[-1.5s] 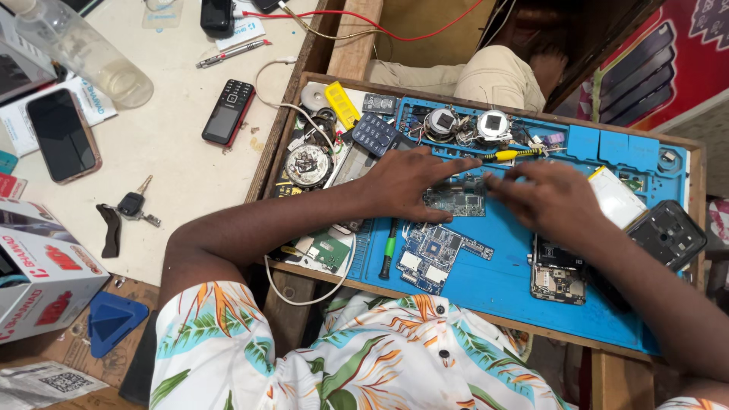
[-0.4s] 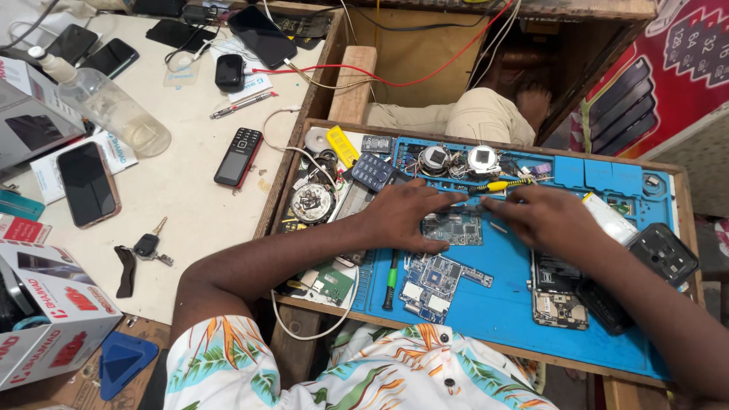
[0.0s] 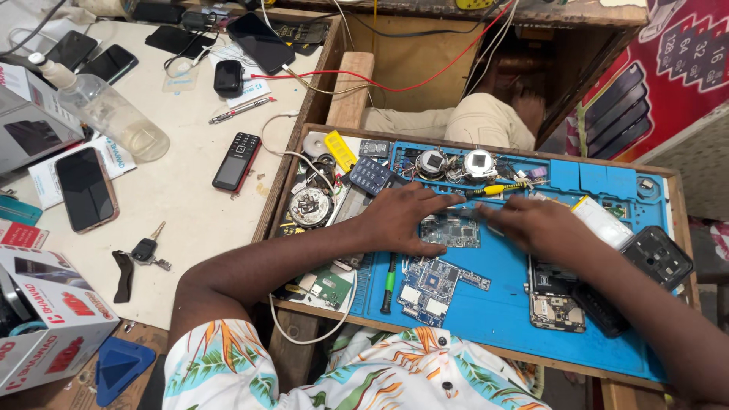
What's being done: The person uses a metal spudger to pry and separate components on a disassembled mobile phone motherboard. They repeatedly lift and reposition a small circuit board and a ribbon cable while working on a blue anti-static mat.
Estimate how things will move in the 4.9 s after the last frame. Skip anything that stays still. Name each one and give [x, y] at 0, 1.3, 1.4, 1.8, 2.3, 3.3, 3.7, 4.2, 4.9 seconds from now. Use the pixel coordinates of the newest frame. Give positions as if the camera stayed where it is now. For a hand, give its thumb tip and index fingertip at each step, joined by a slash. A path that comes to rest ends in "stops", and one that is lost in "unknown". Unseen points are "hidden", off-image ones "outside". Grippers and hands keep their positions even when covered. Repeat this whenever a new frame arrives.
slim grey brush-like spudger tool: [481, 214] [505, 240] [513, 222] [511, 227] [493, 235] [515, 236] [492, 237] [477, 223] [481, 224]
right hand: [505, 238]/[472, 212] [522, 250]/[499, 229] [526, 239]/[503, 218] [530, 230]/[505, 214] [505, 242]/[484, 227] [528, 243]/[512, 226] [506, 246]/[489, 229] [490, 238]/[473, 218] [495, 238]/[474, 218]

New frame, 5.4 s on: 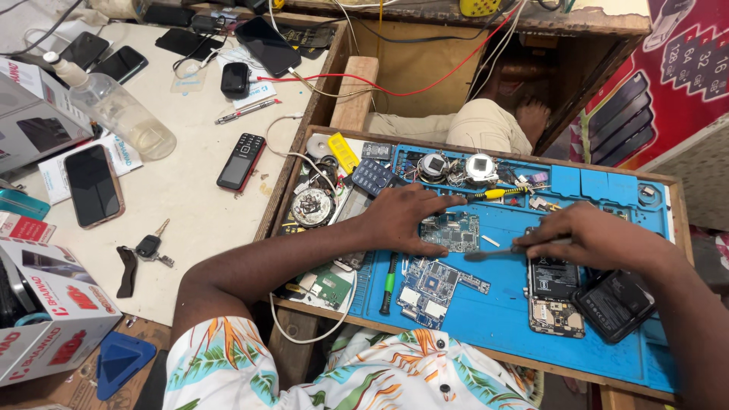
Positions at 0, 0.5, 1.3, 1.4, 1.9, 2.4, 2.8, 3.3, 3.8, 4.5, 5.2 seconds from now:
dark green phone motherboard: [450, 232] [451, 232] [452, 229] [452, 230] [451, 229] [453, 231] [445, 220] [438, 223] [435, 219] stops
slim grey brush-like spudger tool: [515, 252] [522, 232] [511, 219] [511, 222] [506, 213] [515, 214] [522, 209] [514, 217] stops
left hand: [444, 255]/[462, 197] [445, 256]/[463, 199] [445, 252]/[462, 196] [445, 252]/[462, 196] [446, 252]/[465, 195] [444, 254]/[467, 198] [444, 234]/[465, 205] [440, 228]/[450, 215] stops
right hand: [526, 251]/[510, 237] [537, 242]/[527, 228] [530, 229]/[521, 215] [527, 231]/[518, 219] [525, 225]/[514, 208] [543, 226]/[527, 206] [547, 223]/[534, 201] [542, 233]/[522, 213] [541, 236]/[517, 213] [537, 236]/[514, 210] [544, 237]/[512, 210]

